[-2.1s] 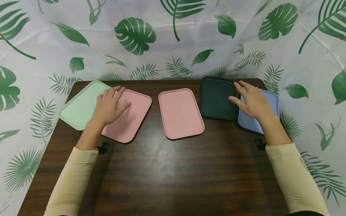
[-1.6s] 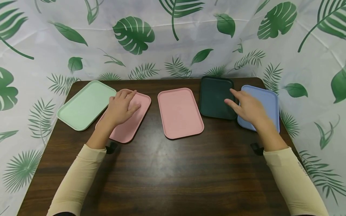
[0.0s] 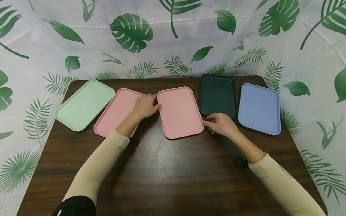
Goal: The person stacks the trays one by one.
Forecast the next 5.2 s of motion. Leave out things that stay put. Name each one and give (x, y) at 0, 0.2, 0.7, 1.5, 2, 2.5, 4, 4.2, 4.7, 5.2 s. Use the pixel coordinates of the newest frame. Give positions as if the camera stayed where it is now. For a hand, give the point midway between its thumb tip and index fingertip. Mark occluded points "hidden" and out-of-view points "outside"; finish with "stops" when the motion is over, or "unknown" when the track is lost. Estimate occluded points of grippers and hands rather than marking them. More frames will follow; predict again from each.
pink plastic tray: (180, 112) (180, 112) (180, 112) (175, 111) (173, 111) stops
left hand: (161, 100) (162, 99) (161, 99) (158, 99) (157, 98) (157, 97) (116, 108) (103, 116) (99, 127) (101, 125)
right hand: (206, 121) (204, 121) (202, 122) (196, 124) (192, 125) (192, 125) (186, 112) (178, 108) (154, 107) (147, 106)

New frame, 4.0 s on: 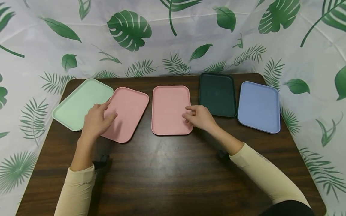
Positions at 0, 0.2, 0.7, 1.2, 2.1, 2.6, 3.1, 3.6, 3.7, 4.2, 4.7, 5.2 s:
pink plastic tray: (122, 114) (122, 114) (122, 114) (122, 114) (121, 114) (122, 114) (122, 113) (128, 109) (130, 108) (143, 103) (156, 102) (168, 105)
left hand: (114, 107) (101, 116) (97, 127) (99, 125) (98, 125) (98, 126) (99, 126) (105, 124) (107, 123) (121, 119) (135, 120) (148, 124)
right hand: (185, 111) (178, 107) (153, 106) (146, 106) (144, 113) (145, 111) (148, 103) (153, 100) (156, 97) (168, 91) (179, 89) (188, 91)

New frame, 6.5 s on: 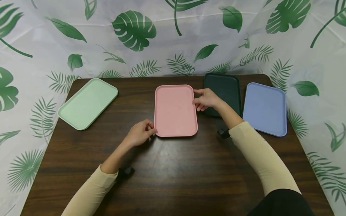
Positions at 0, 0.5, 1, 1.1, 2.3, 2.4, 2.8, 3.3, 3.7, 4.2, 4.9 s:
left hand: (157, 129) (157, 129) (157, 129) (157, 129) (157, 128) (157, 128) (157, 128) (158, 129) (155, 124) (167, 117) (199, 115)
right hand: (194, 96) (194, 97) (194, 98) (194, 98) (194, 97) (194, 97) (194, 97) (195, 97) (205, 95) (223, 93) (239, 89)

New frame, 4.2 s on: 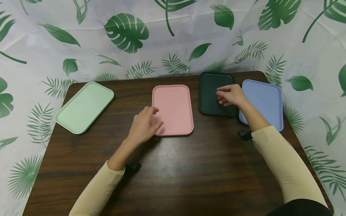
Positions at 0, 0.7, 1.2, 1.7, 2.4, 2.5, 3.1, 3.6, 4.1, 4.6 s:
dark green plastic tray: (218, 94) (218, 94) (218, 94) (218, 94) (218, 94) (218, 94) (218, 94) (220, 92) (219, 87) (214, 84)
left hand: (162, 117) (194, 114) (204, 111) (203, 112) (203, 112) (203, 113) (203, 112) (204, 109) (203, 104) (197, 101)
right hand: (218, 92) (234, 86) (237, 86) (237, 88) (238, 89) (238, 89) (239, 88) (239, 87) (239, 84) (234, 80)

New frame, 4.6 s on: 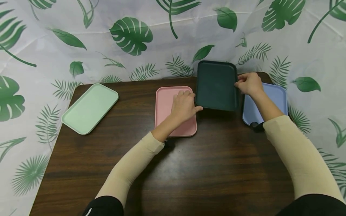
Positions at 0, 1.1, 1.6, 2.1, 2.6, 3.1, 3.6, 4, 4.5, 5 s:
dark green plastic tray: (217, 85) (196, 86) (186, 94) (178, 104) (175, 107) (175, 109) stops
left hand: (200, 103) (179, 109) (169, 118) (161, 127) (159, 130) stops
right hand: (237, 81) (218, 79) (207, 87) (198, 95) (195, 100) (194, 101) stops

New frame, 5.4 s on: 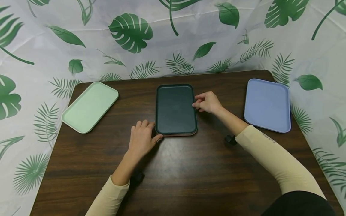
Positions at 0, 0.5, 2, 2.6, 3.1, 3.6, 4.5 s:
left hand: (160, 130) (160, 130) (215, 127) (237, 125) (245, 122) stops
right hand: (195, 102) (195, 102) (253, 86) (283, 91) (291, 98) unknown

